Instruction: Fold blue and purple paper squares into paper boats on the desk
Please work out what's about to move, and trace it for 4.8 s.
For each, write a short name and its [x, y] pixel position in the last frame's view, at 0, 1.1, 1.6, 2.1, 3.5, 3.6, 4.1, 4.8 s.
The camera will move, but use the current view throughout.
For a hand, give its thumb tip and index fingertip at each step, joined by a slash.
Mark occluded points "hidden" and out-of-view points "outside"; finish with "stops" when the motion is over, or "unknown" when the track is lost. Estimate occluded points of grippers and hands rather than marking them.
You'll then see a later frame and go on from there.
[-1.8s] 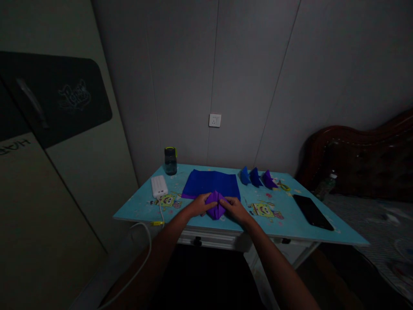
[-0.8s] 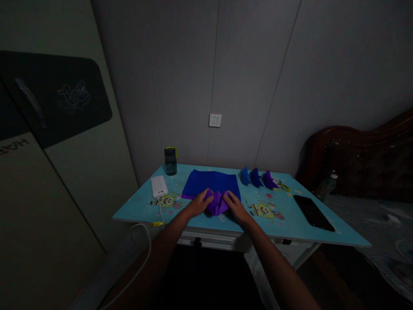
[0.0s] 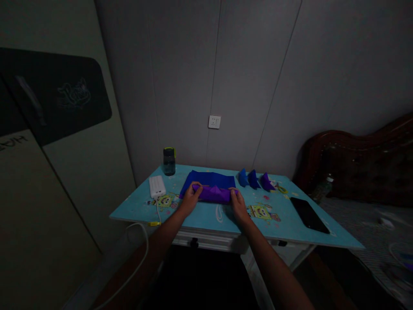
purple paper boat: [215, 195] [213, 189] [211, 196] [209, 199] [206, 193] [205, 192] stops
left hand: [202, 186]/[200, 185] [209, 193]/[209, 193] [212, 197]/[211, 200] [214, 204]/[213, 205] [210, 193]/[209, 196] [208, 191]/[207, 196] [206, 190]/[206, 202] [198, 184]/[199, 195]
right hand: [232, 190]/[229, 189] [223, 196]/[229, 184] [218, 199]/[217, 200] [220, 198]/[218, 200] [210, 212]/[217, 218] [211, 210]/[216, 216] [219, 199]/[219, 204] [218, 200]/[217, 205]

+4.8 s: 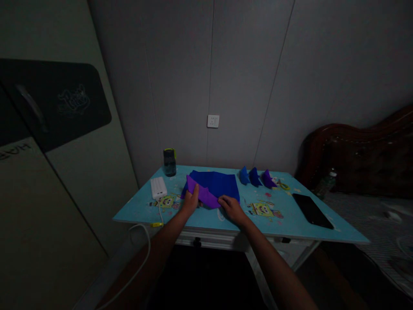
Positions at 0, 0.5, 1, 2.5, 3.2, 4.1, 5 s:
purple paper boat: [203, 195] [204, 193] [208, 186] [217, 196] [218, 181] [283, 204] [266, 182]
left hand: [198, 184]/[200, 195] [206, 189]/[205, 199] [208, 189]/[207, 190] [216, 194]/[217, 193] [212, 190]/[214, 196] [206, 201]/[212, 194] [206, 190]/[208, 188]
right hand: [219, 200]/[218, 205] [219, 199]/[219, 205] [223, 195]/[221, 193] [223, 196]/[218, 196] [217, 206]/[216, 201] [297, 220]/[297, 223] [240, 200]/[235, 200]

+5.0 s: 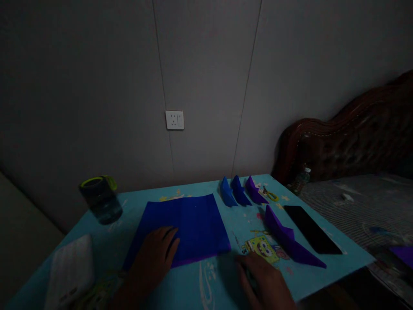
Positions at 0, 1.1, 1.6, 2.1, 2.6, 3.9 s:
blue paper sheet: [183, 227] [185, 227] [185, 219] [188, 204] [203, 201] [192, 236]
left hand: [176, 240]/[178, 231] [146, 226]/[150, 222] [137, 222]/[138, 222] [138, 226]/[140, 225] [178, 213]/[179, 207] unknown
right hand: [233, 256]/[225, 253] [216, 211]/[216, 211] [220, 204]/[221, 203] [218, 212]/[209, 220] [218, 212]/[218, 201] [209, 217]/[202, 215]

